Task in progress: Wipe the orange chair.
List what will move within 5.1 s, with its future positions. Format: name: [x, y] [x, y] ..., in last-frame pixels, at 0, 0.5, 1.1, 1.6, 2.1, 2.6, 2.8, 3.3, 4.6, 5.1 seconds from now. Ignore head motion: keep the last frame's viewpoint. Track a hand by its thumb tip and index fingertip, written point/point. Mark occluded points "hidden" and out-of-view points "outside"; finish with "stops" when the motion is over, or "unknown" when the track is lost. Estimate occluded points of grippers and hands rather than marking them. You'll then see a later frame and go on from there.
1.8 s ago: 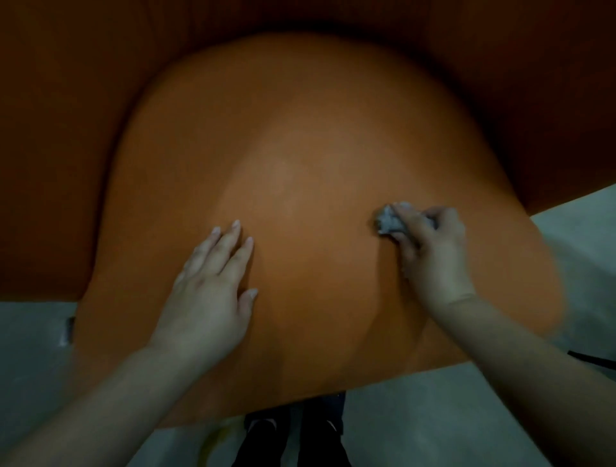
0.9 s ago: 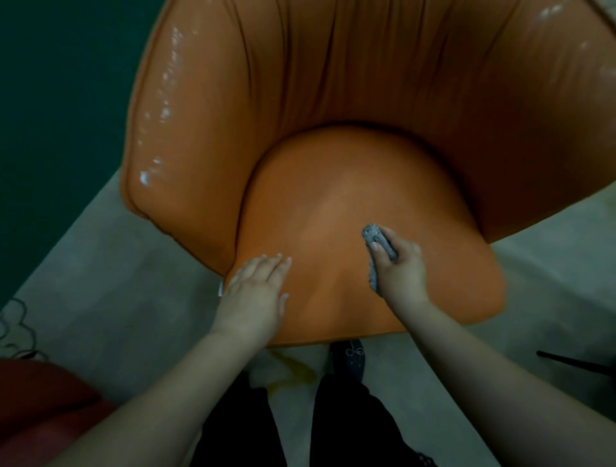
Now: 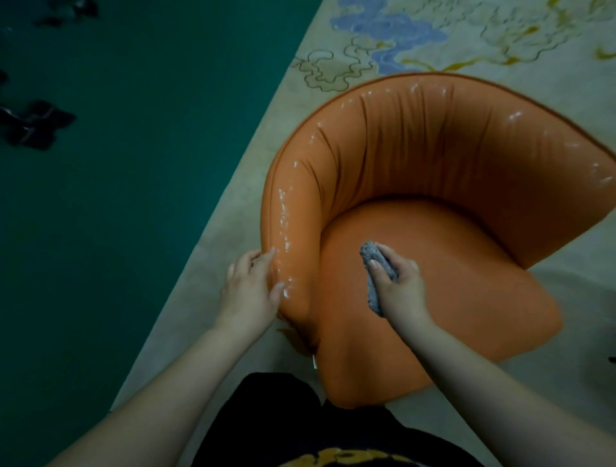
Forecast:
small grey cleaning cloth: [374, 268] [318, 268] [301, 266] [313, 260] [285, 260] [304, 255] [286, 270] [286, 242] [288, 175] [291, 162]
left hand: [281, 282]/[268, 246] [275, 275]/[266, 225] [275, 282]/[267, 227] [275, 276]/[267, 224] [274, 269]/[266, 216] [274, 270]/[265, 216] [274, 269]/[266, 216] [275, 264]/[265, 210] [274, 213]/[273, 156] [278, 203]/[274, 149]
right hand: [372, 260]/[374, 244] [319, 261]/[329, 247] [301, 264]/[312, 250] [314, 257]/[324, 244] [286, 262]/[297, 244] [303, 256]/[315, 240] [284, 273]/[292, 253] [291, 245]/[295, 226] [285, 180]/[288, 164] [289, 166]/[291, 151]

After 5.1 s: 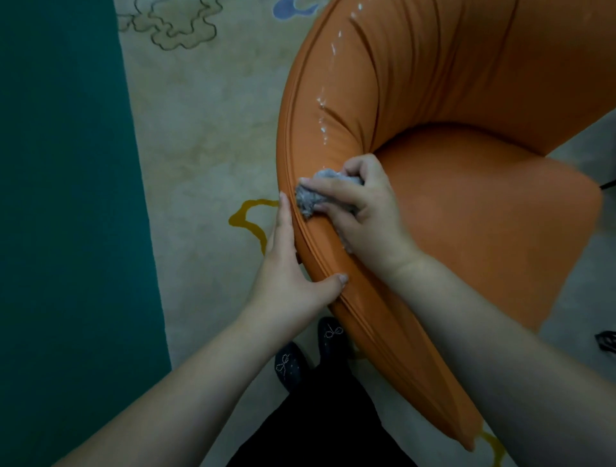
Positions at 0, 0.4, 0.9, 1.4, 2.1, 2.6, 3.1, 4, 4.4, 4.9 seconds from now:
small grey cleaning cloth: [321, 193] [311, 169] [325, 138] [329, 121] [340, 66] [345, 31] [363, 1] outside outside outside
left hand: [348, 276]/[278, 186] [340, 255]/[273, 177] [321, 199]/[276, 112] [317, 149]/[286, 63] [322, 122]/[298, 40] [333, 93]/[305, 21] [344, 64]/[319, 8] [374, 16]/outside [389, 7]/outside [387, 6]/outside
right hand: [321, 201]/[311, 174] [311, 175]/[301, 151] [326, 150]/[317, 117] [331, 131]/[328, 94] [339, 65]/[337, 40] [344, 31]/[344, 5] [362, 1]/outside outside outside outside

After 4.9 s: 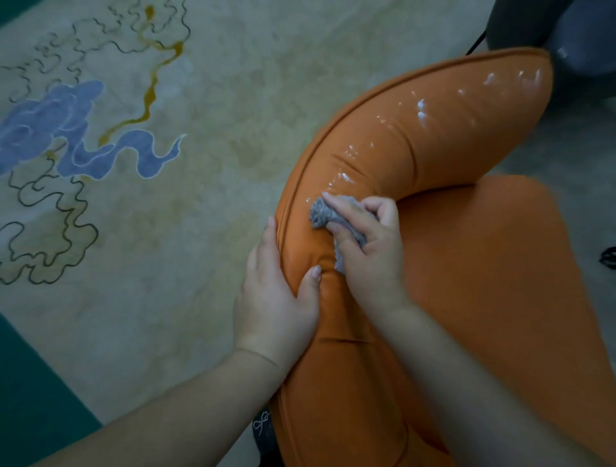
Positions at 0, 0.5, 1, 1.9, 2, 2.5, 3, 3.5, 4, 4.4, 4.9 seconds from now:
small grey cleaning cloth: [332, 219] [319, 215] [328, 207] [346, 197] [349, 157] [342, 163] [356, 227] [379, 231] [398, 177] [387, 147] [389, 169]
left hand: [316, 266]/[271, 212] [311, 269]/[273, 215] [313, 270]/[274, 215] [311, 270]/[271, 217] [310, 269]/[271, 215] [311, 268]/[271, 216] [320, 264]/[270, 212] [324, 239]/[292, 165] [341, 178]/[328, 120] [344, 161]/[361, 111] [354, 161]/[357, 98]
right hand: [333, 222]/[328, 192] [318, 224]/[305, 199] [332, 213]/[320, 187] [352, 200]/[341, 176] [353, 161]/[346, 138] [350, 167]/[343, 142] [359, 225]/[355, 195] [382, 226]/[391, 202] [403, 173]/[416, 152] [391, 143]/[412, 127] [399, 164]/[417, 142]

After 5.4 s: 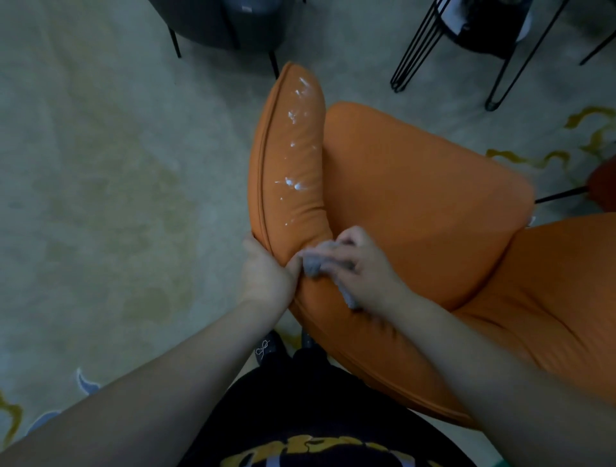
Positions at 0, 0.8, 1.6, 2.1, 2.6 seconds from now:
small grey cleaning cloth: [323, 265] [342, 255] [292, 202] [295, 213] [296, 195]
left hand: [302, 248]/[252, 232] [308, 251]/[255, 229] [297, 254]/[245, 220] [296, 244]/[244, 212] [296, 234]/[243, 198]
right hand: [326, 261]/[313, 238] [343, 255]/[328, 248] [291, 204]/[279, 184] [294, 216]/[282, 197] [294, 200]/[283, 180]

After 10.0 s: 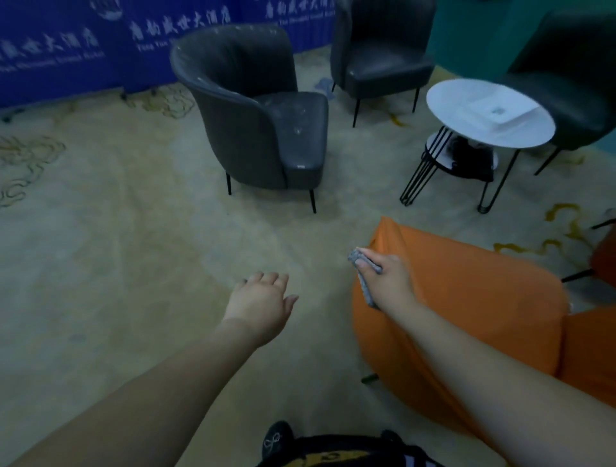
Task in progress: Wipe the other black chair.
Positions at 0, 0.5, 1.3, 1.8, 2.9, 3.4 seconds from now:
small grey cleaning cloth: [363, 269] [356, 212] [359, 130] [366, 99] [352, 42] [333, 37]
left hand: [296, 292]/[286, 270] [291, 238]/[286, 217] [313, 138]/[312, 124] [322, 101]/[321, 93] [318, 52]/[310, 52] [310, 63]/[299, 64]
right hand: [359, 263]/[357, 253] [353, 206]/[354, 200] [357, 123]/[358, 121] [364, 93]/[365, 94] [351, 36]/[350, 38] [331, 33]/[328, 35]

